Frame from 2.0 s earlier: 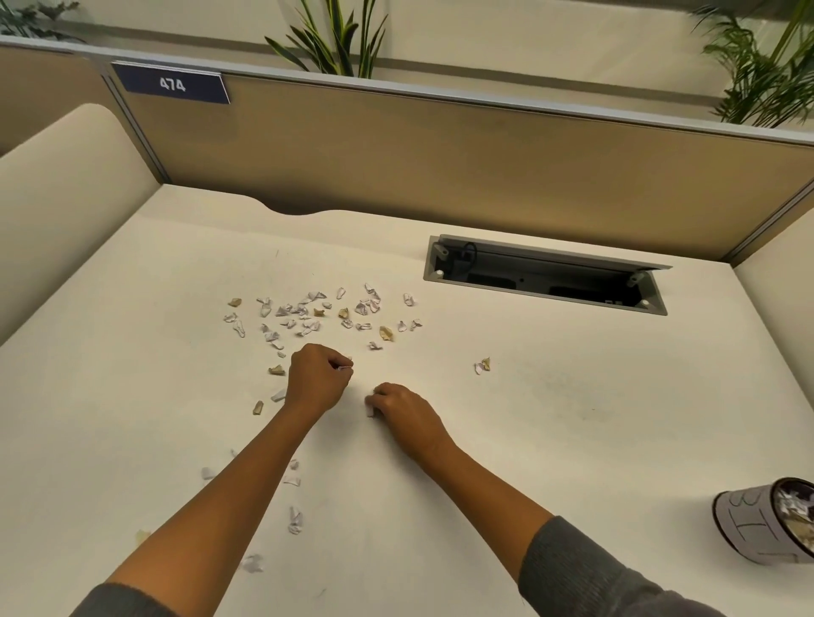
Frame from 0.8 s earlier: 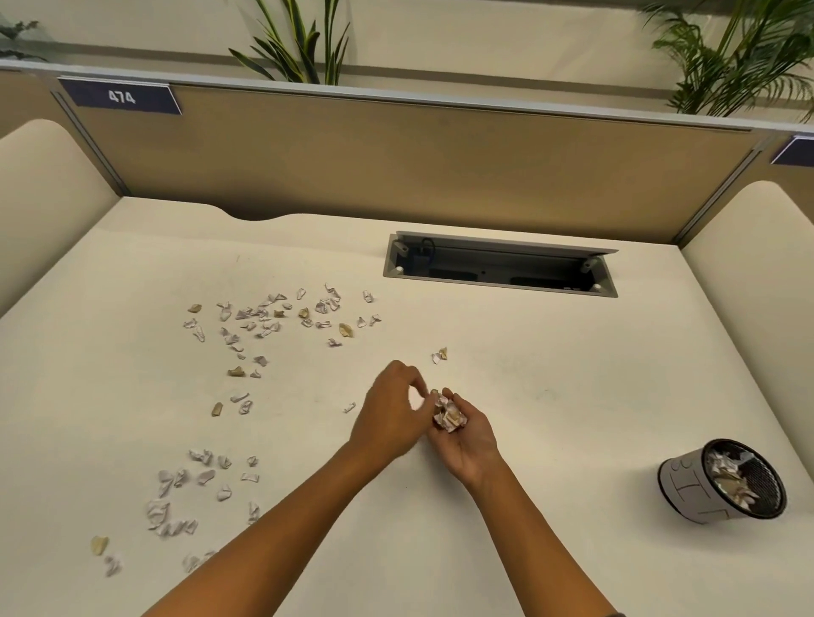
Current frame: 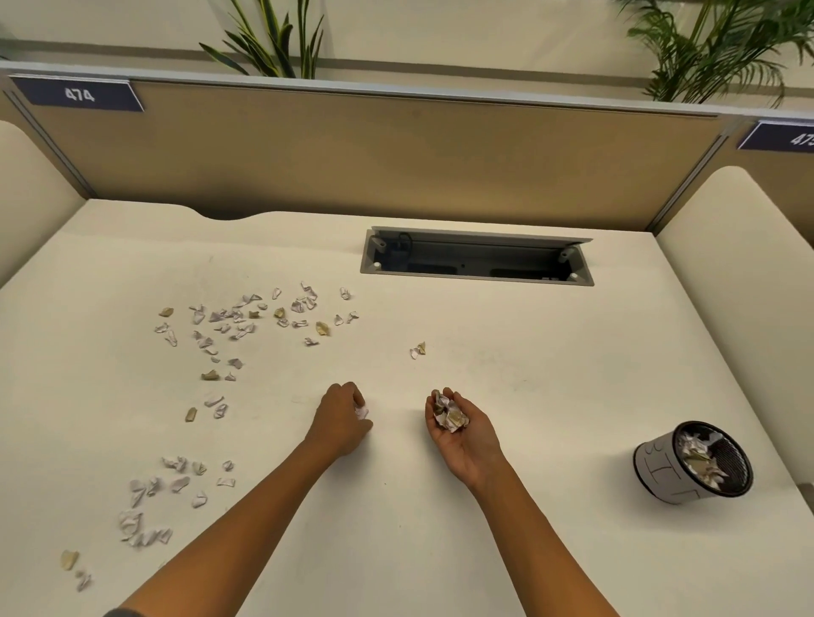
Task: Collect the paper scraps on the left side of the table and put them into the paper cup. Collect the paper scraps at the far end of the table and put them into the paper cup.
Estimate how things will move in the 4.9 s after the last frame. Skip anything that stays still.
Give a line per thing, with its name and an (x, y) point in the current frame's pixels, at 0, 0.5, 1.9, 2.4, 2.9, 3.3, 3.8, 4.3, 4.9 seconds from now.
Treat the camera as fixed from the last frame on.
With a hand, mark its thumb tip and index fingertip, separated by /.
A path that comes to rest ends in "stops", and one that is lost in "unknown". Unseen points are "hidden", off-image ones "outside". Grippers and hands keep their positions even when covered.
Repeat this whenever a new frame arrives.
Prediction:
handful of white and tan paper scraps: (448, 412) (448, 425) (494, 423) (474, 429) (475, 452) (470, 467) (483, 467) (585, 444) (727, 452)
left hand: (364, 421)/(361, 410) (419, 426)/(422, 424) (435, 367)/(430, 339) (400, 425)/(414, 397) (404, 450)/(416, 450) (479, 467)/(490, 456) (388, 431)/(386, 410) (391, 421)/(391, 415) (383, 417)/(386, 424)
right hand: (448, 396)/(441, 394) (447, 406)/(440, 406) (496, 410)/(490, 404) (477, 412)/(469, 410) (474, 435)/(467, 434) (466, 445)/(458, 444) (483, 449)/(476, 447) (595, 420)/(597, 419) (751, 434)/(730, 416)

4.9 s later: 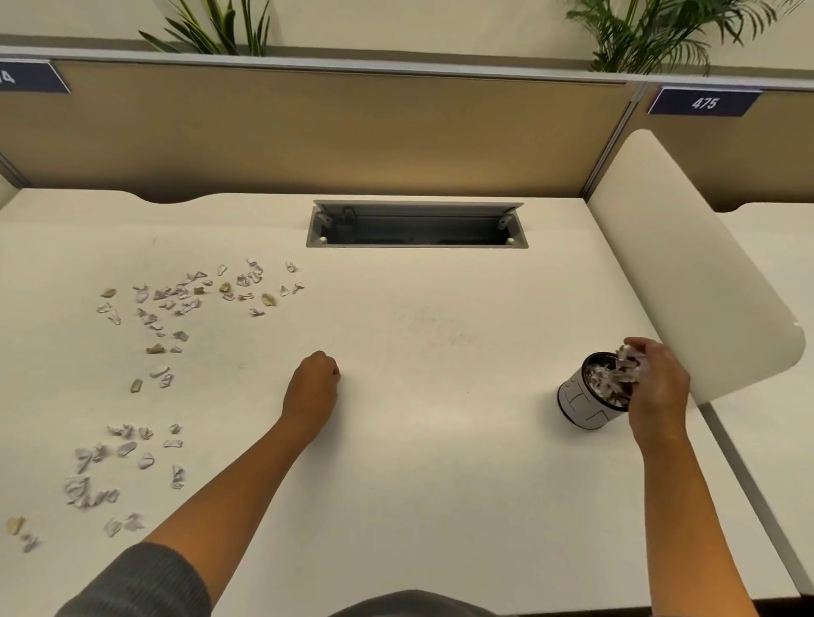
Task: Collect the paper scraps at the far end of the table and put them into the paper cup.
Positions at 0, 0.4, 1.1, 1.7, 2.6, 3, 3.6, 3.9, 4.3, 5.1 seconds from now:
handful of white and tan paper scraps: (621, 370) (604, 378) (604, 378) (604, 378) hidden hidden hidden hidden hidden hidden
bunch of mostly white paper scraps: (112, 473) (112, 473) (112, 473) (112, 473) (117, 479) (171, 452) (324, 414) (318, 413) (315, 420) (319, 425)
left hand: (326, 373)/(331, 381) (317, 385)/(328, 395) (319, 383)/(328, 394) (367, 375)/(387, 368) (183, 429)/(158, 412) (192, 442)/(200, 438) (306, 408)/(320, 401) (305, 403)/(310, 391) (178, 434)/(144, 420) (164, 471)/(151, 435)
right hand: (642, 354)/(625, 340) (631, 373)/(607, 359) (623, 368)/(617, 360) (390, 373)/(374, 370) (326, 392)/(316, 391) (311, 406)/(299, 407) (297, 405)/(283, 405) (302, 399)/(295, 395) (300, 405)/(289, 401) (301, 408)/(291, 404)

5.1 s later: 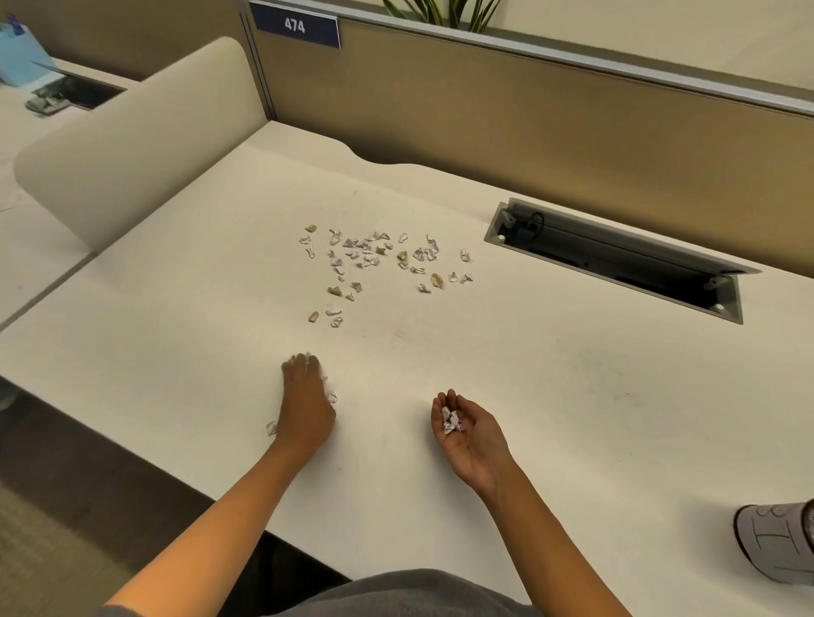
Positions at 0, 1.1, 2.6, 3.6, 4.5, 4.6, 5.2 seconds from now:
bunch of mostly white paper scraps: (452, 420) (472, 417) (471, 437) (479, 432) (483, 441) (484, 442) (500, 447)
left hand: (318, 400)/(315, 364) (465, 417)/(489, 412) (367, 413)/(383, 411) (443, 403)/(434, 382) (381, 425)/(387, 402) (381, 429)/(395, 425) (509, 445)/(527, 442)
right hand: (450, 400)/(445, 395) (460, 407)/(453, 399) (470, 418)/(464, 414) (477, 413)/(470, 409) (480, 424)/(474, 420) (481, 425)/(476, 420) (489, 434)/(485, 427)

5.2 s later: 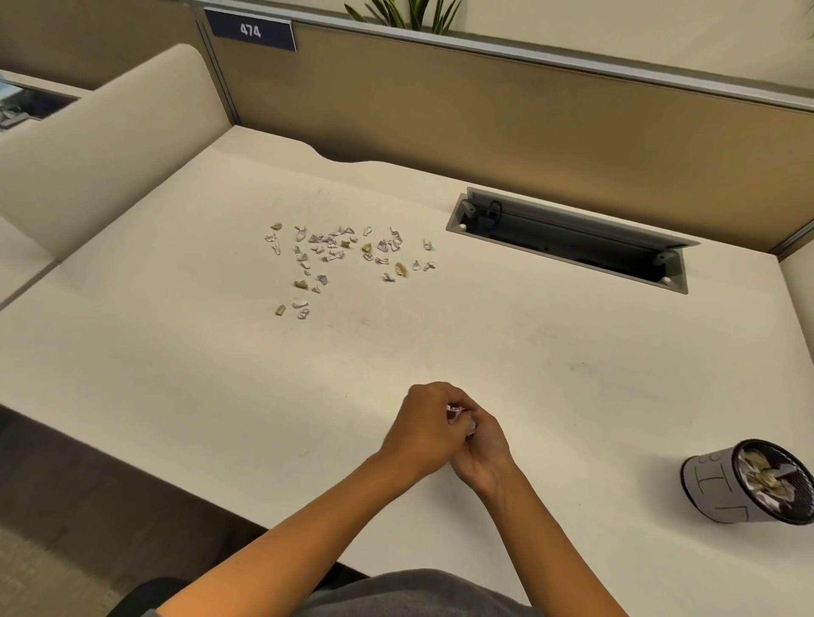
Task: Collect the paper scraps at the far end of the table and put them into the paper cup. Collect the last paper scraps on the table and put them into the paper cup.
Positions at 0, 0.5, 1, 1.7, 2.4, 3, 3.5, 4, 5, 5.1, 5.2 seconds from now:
bunch of mostly white paper scraps: (460, 419) (512, 428) (752, 445) (766, 475) (766, 475) (766, 475) hidden hidden hidden hidden hidden
bunch of crumpled paper scraps: (317, 252) (317, 252) (317, 252) (317, 252) (317, 252) (317, 252) (317, 252) (321, 249) (332, 279) (335, 284) (338, 289)
few yellow and white paper scraps: (401, 270) (401, 270) (401, 270) (401, 270) (401, 270) (401, 270) (401, 270) (401, 270) (378, 284) (379, 290) (379, 297)
left hand: (463, 412)/(480, 408) (449, 394)/(431, 355) (466, 417)/(437, 349) (467, 417)/(437, 350) (460, 420)/(438, 350) (396, 365)/(395, 337) (337, 297)/(286, 279) (318, 266)/(316, 227) (338, 277)/(347, 281) (336, 286)/(348, 291) (337, 293)/(347, 301)
right hand: (448, 406)/(443, 399) (516, 411)/(511, 404) (761, 423)/(767, 414) outside/(811, 443) (771, 460)/(764, 448) (554, 356)/(548, 345) (462, 329)/(456, 319) (417, 309)/(422, 294) (389, 289)/(383, 283) (395, 295)/(386, 290) (397, 299)/(388, 297)

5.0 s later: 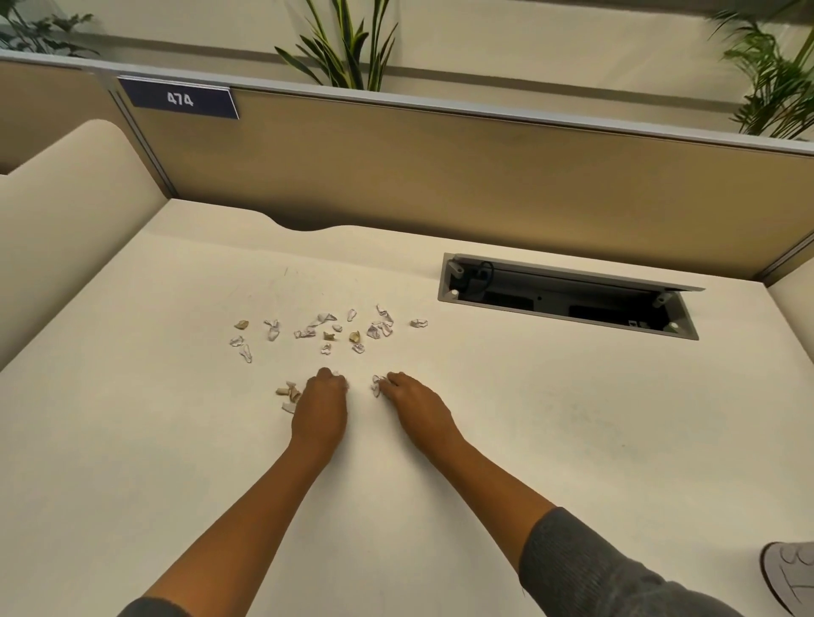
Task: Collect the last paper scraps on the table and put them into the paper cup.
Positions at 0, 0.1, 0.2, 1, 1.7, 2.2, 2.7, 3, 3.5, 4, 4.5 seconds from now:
bunch of crumpled paper scraps: (323, 385) (327, 392) (333, 399) (323, 426) (456, 464) (702, 568) outside outside outside stops
few yellow and white paper scraps: (379, 384) (382, 391) (383, 401) (368, 404) (508, 467) outside outside hidden hidden hidden hidden
left hand: (332, 385)/(341, 385) (330, 398)/(345, 398) (333, 407)/(347, 412) (328, 429)/(325, 429) (468, 472)/(460, 473) (711, 579)/(696, 569) outside outside (805, 532)/outside (466, 456)/(453, 426) (310, 407)/(293, 388)
right hand: (395, 392)/(385, 382) (403, 398)/(390, 390) (407, 403)/(394, 399) (364, 412)/(373, 402) (519, 476)/(519, 480) outside outside outside outside (758, 504)/(777, 478) (626, 481)/(638, 454)

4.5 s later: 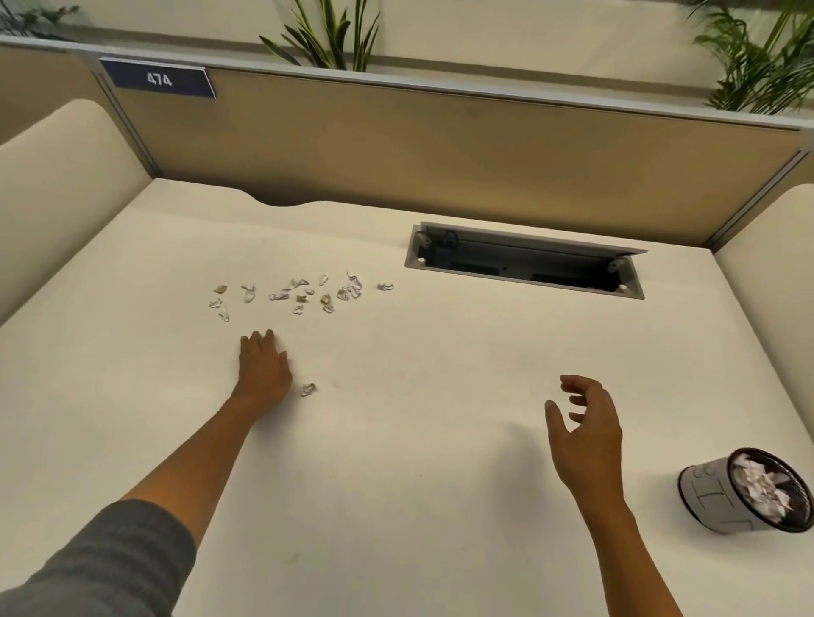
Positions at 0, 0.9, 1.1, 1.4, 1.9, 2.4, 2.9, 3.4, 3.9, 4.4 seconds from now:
bunch of brown and white paper scraps: (263, 352) (344, 413) (408, 423) (441, 423) (450, 431) (437, 443) (414, 424) (413, 396) (425, 382) (412, 397)
left hand: (281, 359)/(266, 343) (342, 416)/(354, 417) (408, 423)/(427, 415) (434, 412)/(442, 399) (309, 381)/(311, 370) (312, 449)/(325, 451) (409, 419)/(414, 408) (258, 305)/(208, 309) (262, 282)/(238, 283) (239, 302)/(238, 311)
right hand: (552, 405)/(562, 380) (451, 427)/(445, 416) (437, 415)/(417, 416) (436, 403)/(422, 395) (441, 411)/(433, 404) (424, 424)/(416, 419) (408, 408)/(395, 402) (408, 380)/(397, 375) (422, 368)/(408, 365) (406, 383)/(394, 379)

